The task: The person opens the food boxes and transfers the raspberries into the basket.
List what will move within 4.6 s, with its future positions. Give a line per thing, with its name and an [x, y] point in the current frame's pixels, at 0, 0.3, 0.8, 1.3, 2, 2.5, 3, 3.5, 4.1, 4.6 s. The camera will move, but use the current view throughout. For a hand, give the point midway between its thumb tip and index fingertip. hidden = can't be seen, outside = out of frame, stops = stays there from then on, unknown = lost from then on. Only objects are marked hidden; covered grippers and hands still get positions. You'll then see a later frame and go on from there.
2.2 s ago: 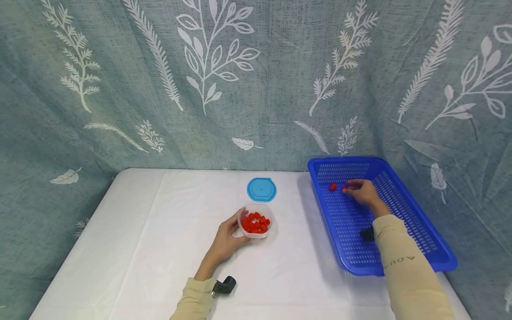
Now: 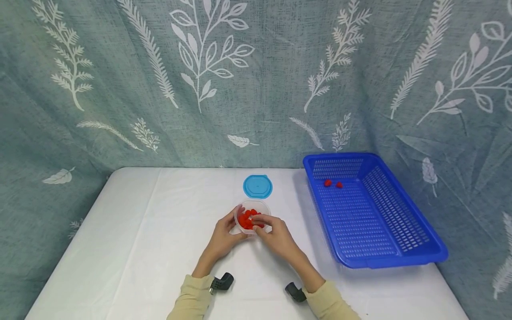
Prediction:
red raspberry: hidden hidden hidden hidden hidden hidden hidden [257, 220] [263, 220] [318, 179]
right hand: [259, 221] [254, 219] [252, 221] [252, 220] [252, 223] [252, 222] [253, 222] [258, 221] [267, 217] [320, 179]

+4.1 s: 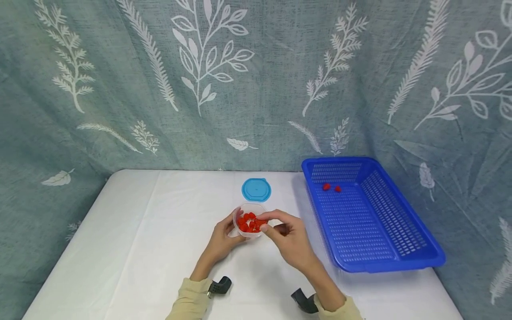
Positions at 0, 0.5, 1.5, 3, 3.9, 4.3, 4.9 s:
red raspberry: [262, 223] [317, 182] [332, 165] [323, 193] stops
right hand: [265, 219] [318, 182] [334, 165] [326, 193] [326, 193] [329, 181] [314, 167]

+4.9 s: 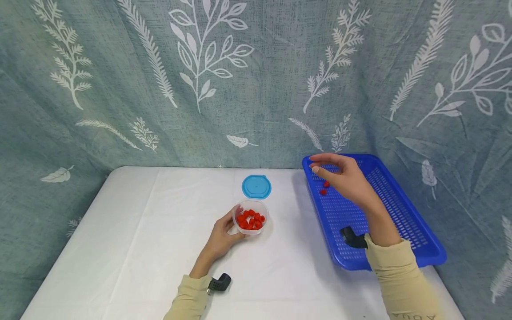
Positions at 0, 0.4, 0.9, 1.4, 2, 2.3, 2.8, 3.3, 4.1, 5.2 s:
right hand: [315, 164] [288, 186] [258, 213] [254, 219] [252, 221] [251, 220] [251, 220] [250, 221] [252, 221] [263, 220]

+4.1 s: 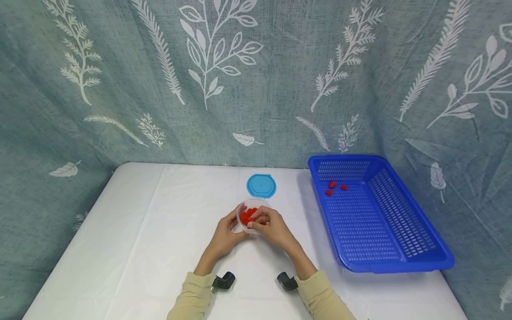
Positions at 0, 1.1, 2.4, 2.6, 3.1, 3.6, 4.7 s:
red raspberry: [254, 220] [264, 222] [348, 172] [353, 163] [350, 166] [347, 180] [340, 193]
right hand: [257, 220] [268, 219] [347, 171] [354, 163] [350, 166] [348, 180] [342, 193]

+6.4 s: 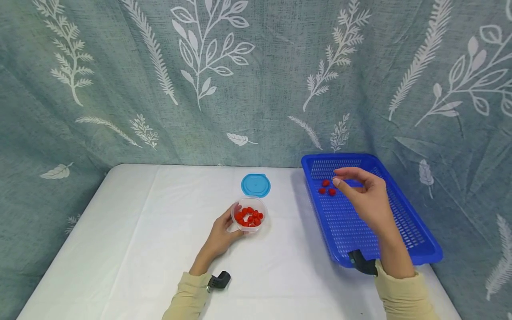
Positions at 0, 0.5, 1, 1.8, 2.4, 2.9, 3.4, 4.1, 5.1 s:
red raspberry: hidden hidden hidden hidden hidden [254, 216] [258, 216] [257, 215] [302, 170]
right hand: [336, 177] [283, 210] [259, 212] [253, 221] [252, 223] [253, 217] [254, 212] [257, 210] [308, 169]

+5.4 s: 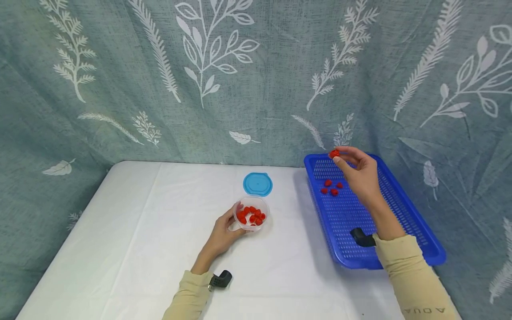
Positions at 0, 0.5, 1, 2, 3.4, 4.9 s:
red raspberry: [334, 155] [350, 155] [353, 166] [347, 185] stops
right hand: [337, 154] [352, 154] [354, 166] [349, 184] [292, 172] [262, 213]

